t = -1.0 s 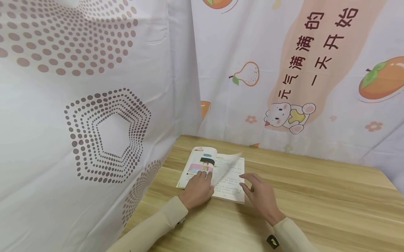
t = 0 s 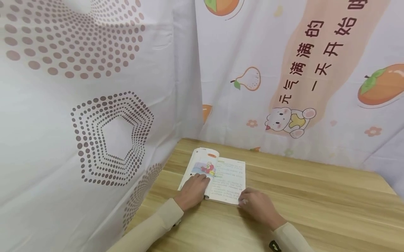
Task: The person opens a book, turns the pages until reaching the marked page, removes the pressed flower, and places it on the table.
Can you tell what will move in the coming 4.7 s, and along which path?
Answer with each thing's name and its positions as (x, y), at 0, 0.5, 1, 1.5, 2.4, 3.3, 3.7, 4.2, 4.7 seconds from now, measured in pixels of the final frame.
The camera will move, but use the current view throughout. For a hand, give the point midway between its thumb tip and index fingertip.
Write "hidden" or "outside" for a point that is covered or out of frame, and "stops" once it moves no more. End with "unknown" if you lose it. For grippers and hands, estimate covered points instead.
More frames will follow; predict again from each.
left hand: (204, 186) (208, 188) (207, 188) (214, 188) (208, 176) (205, 184) (206, 186) (206, 185) (212, 189)
right hand: (239, 206) (238, 205) (241, 202) (239, 199) (238, 198) (238, 206) (237, 204) stops

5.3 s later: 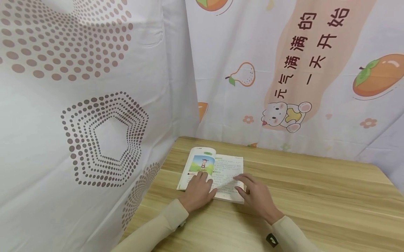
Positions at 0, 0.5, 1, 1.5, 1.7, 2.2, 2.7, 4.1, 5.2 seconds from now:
left hand: (211, 189) (203, 171) (201, 180) (201, 182) (201, 181) (211, 187) (213, 192) (207, 186) (208, 174)
right hand: (234, 187) (235, 197) (236, 202) (236, 200) (238, 199) (237, 198) (236, 196) (238, 200) (237, 194)

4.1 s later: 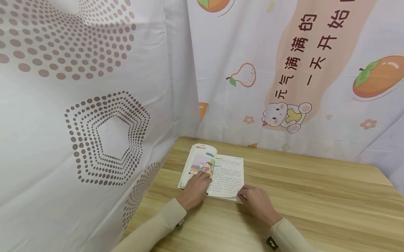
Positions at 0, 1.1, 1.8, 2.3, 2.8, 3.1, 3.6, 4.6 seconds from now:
left hand: (207, 186) (208, 174) (206, 187) (208, 185) (215, 194) (213, 190) (208, 174) (205, 184)
right hand: (238, 200) (237, 193) (238, 201) (239, 199) (237, 196) (236, 190) (237, 195) (240, 199)

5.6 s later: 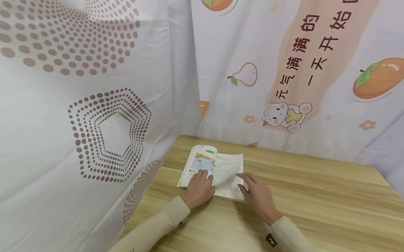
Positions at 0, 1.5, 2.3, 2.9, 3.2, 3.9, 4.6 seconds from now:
left hand: (209, 186) (204, 181) (213, 193) (211, 182) (207, 173) (204, 182) (205, 186)
right hand: (237, 185) (238, 200) (240, 197) (241, 189) (240, 196) stops

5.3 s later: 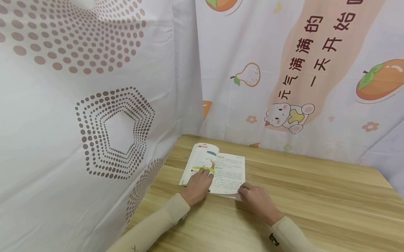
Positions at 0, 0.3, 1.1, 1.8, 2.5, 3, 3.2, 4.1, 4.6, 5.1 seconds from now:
left hand: (208, 186) (208, 186) (214, 184) (210, 172) (210, 182) (215, 190) (215, 191) (214, 191) (213, 185) (205, 174)
right hand: (240, 196) (241, 195) (238, 186) (236, 193) (239, 195) (238, 194) (238, 194) (239, 194) (237, 183) (240, 194)

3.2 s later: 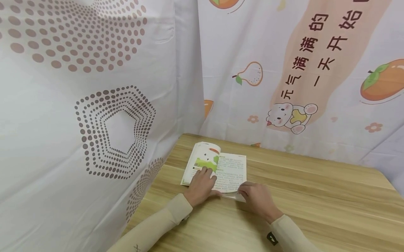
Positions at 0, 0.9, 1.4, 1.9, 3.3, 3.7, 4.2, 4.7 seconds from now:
left hand: (216, 192) (215, 192) (214, 185) (206, 174) (213, 181) (210, 171) (212, 181) (210, 183)
right hand: (239, 195) (240, 194) (238, 184) (241, 194) (239, 181) (237, 194) (238, 200) (241, 196)

